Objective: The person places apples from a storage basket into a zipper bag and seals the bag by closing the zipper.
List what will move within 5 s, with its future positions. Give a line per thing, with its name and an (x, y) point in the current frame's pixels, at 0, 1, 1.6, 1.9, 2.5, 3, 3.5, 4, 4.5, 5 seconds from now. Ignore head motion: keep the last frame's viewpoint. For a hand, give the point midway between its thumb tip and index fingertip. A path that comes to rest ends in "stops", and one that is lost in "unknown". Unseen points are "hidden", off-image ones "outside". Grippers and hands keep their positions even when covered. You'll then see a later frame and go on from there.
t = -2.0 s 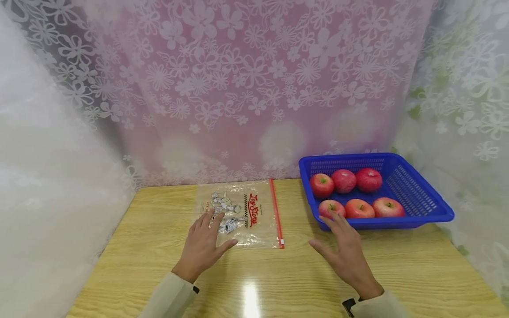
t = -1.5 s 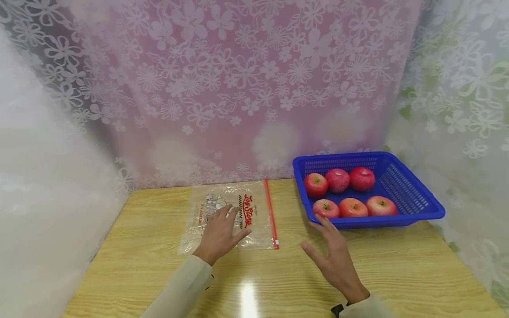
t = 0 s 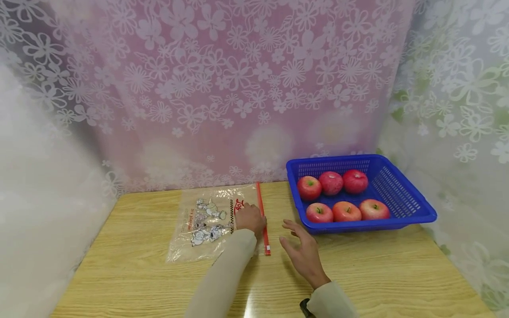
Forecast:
clear printed zipper bag with red zip: (220, 223) (217, 220) (209, 223) (207, 222) (207, 224) (215, 225) stops
left hand: (264, 216) (250, 210) (245, 205) (246, 207) (243, 206) (231, 199) (223, 198) (222, 200) (228, 201) (233, 203)
right hand: (286, 231) (279, 221) (270, 211) (263, 209) (264, 211) (267, 212) (266, 212) (267, 212) (264, 212) (262, 211)

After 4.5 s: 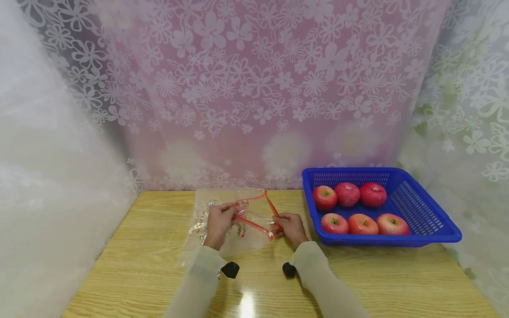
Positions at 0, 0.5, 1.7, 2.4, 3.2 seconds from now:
clear printed zipper bag with red zip: (231, 226) (232, 226) (230, 227) (214, 227) (215, 227)
right hand: (278, 217) (276, 216) (275, 214) (281, 208) (302, 202)

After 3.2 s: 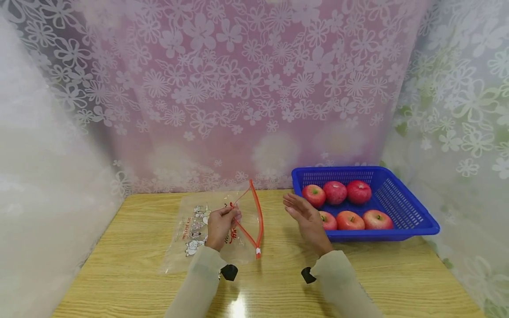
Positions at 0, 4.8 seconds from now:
right hand: (293, 201) (380, 208)

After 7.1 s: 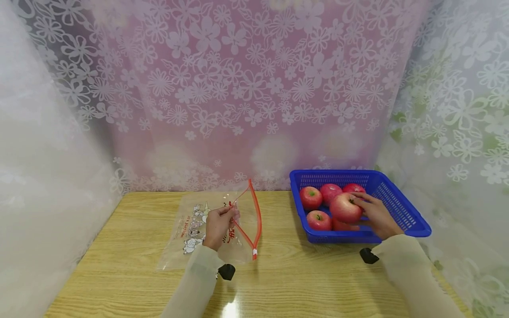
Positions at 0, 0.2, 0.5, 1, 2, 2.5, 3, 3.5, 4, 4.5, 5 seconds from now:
red-yellow apple: (346, 208) (339, 209) (332, 212) (320, 216) (281, 212) (267, 212) (259, 213) (257, 216) (259, 215) (258, 218) (236, 220)
right hand: (353, 194) (346, 195) (340, 197) (328, 201) (292, 197) (278, 198) (268, 199) (264, 201) (262, 202) stops

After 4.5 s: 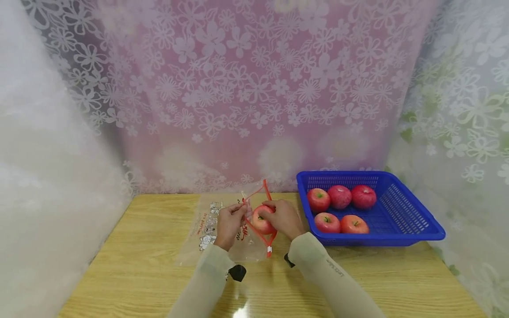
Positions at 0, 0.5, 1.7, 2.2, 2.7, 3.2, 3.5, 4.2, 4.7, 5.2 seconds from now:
red-yellow apple: (263, 220) (241, 222) stops
left hand: (253, 204) (251, 205) (244, 204) stops
right hand: (266, 206) (265, 204) (291, 194) (297, 196) (305, 198) (313, 197) (318, 197) (329, 196) (336, 198) (345, 198)

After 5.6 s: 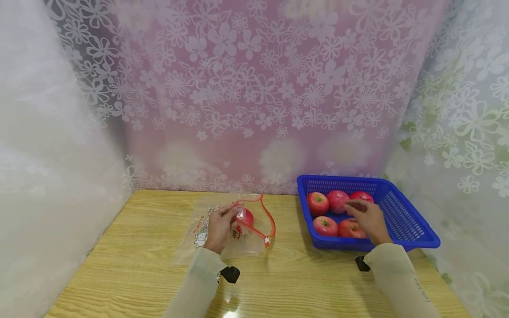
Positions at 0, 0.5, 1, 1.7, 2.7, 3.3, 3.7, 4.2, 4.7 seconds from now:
right hand: (349, 203) (355, 208) (358, 209) (357, 214) (357, 222) (356, 222) (353, 221) stops

